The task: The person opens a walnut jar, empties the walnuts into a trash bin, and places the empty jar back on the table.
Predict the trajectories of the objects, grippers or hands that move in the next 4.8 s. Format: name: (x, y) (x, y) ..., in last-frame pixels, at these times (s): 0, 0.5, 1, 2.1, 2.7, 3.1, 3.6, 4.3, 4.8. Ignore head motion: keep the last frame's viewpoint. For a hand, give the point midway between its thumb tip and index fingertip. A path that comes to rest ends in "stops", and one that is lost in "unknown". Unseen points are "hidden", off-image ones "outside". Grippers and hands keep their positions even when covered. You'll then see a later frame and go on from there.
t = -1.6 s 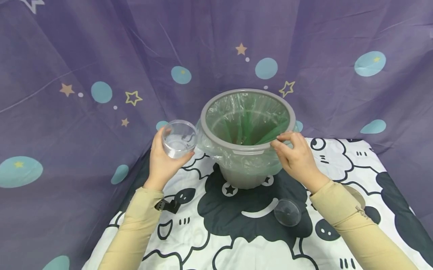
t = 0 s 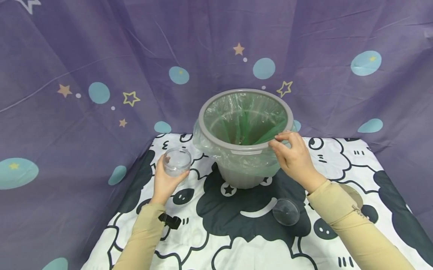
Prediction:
empty clear plastic jar: (177, 163) (176, 168) (176, 172) (174, 177) (172, 179) stops
left hand: (173, 162) (172, 167) (172, 170) (169, 173) (167, 176) (165, 179) (165, 181) (165, 181) (161, 183)

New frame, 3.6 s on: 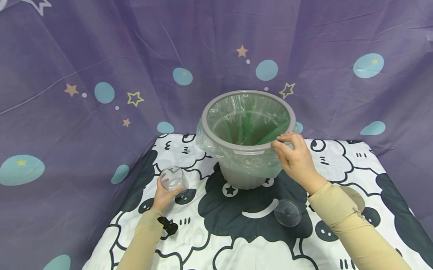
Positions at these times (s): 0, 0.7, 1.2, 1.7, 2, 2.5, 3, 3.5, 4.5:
left hand: (168, 180) (167, 180) (163, 183) (161, 178) (159, 177) (160, 178) (170, 181) (185, 185) (214, 192)
right hand: (269, 146) (269, 145) (269, 145) (270, 147) (274, 153) (280, 168) (288, 184) (308, 191) (359, 202)

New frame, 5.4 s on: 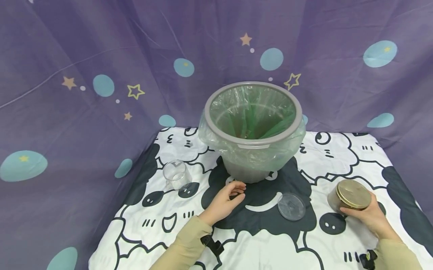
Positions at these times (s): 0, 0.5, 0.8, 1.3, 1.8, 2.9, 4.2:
clear jar of walnuts: (346, 199) (345, 197) (342, 194) (339, 190) (326, 190) (288, 202) (277, 207)
gold metal jar lid: (354, 194) (352, 190) (347, 186) (341, 180) (326, 178) (283, 196) (271, 203)
left hand: (241, 190) (243, 191) (244, 192) (245, 193) (249, 191) (270, 189) (274, 203)
right hand: (345, 197) (341, 195) (338, 192) (336, 186) (322, 186) (281, 202) (266, 204)

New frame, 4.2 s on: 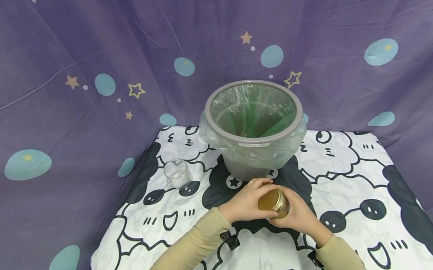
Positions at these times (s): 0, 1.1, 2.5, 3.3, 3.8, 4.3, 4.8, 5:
gold metal jar lid: (271, 201) (268, 199) (262, 206) stops
left hand: (274, 201) (271, 199) (264, 209) (266, 207) (267, 203) (266, 196) (265, 209) (263, 211)

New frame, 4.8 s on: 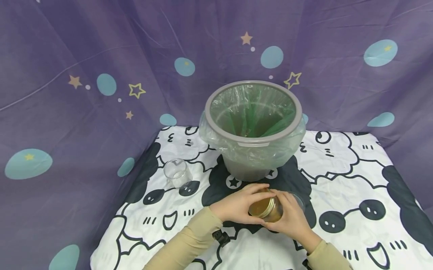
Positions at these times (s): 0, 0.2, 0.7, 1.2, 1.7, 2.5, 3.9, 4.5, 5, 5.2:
clear jar of walnuts: (271, 208) (271, 209) (270, 209) (270, 209) (271, 209) (269, 210) (269, 201) stops
gold metal jar lid: (262, 205) (261, 205) (260, 205) (261, 205) (261, 204) (258, 207) (257, 197) stops
left hand: (265, 209) (263, 211) (263, 209) (263, 201) (264, 200) (260, 210) (257, 201) (258, 194) (255, 189) (255, 187)
right hand: (262, 207) (261, 208) (261, 209) (260, 208) (261, 208) (260, 210) (259, 201) stops

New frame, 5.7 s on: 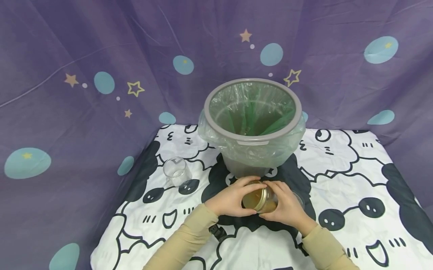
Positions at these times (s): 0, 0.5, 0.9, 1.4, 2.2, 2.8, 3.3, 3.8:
gold metal jar lid: (255, 196) (255, 197) (255, 196) (255, 199) (254, 197) (252, 196) (248, 192) (245, 191)
left hand: (256, 199) (257, 199) (257, 193) (255, 204) (255, 192) (249, 188) (246, 183) (242, 184)

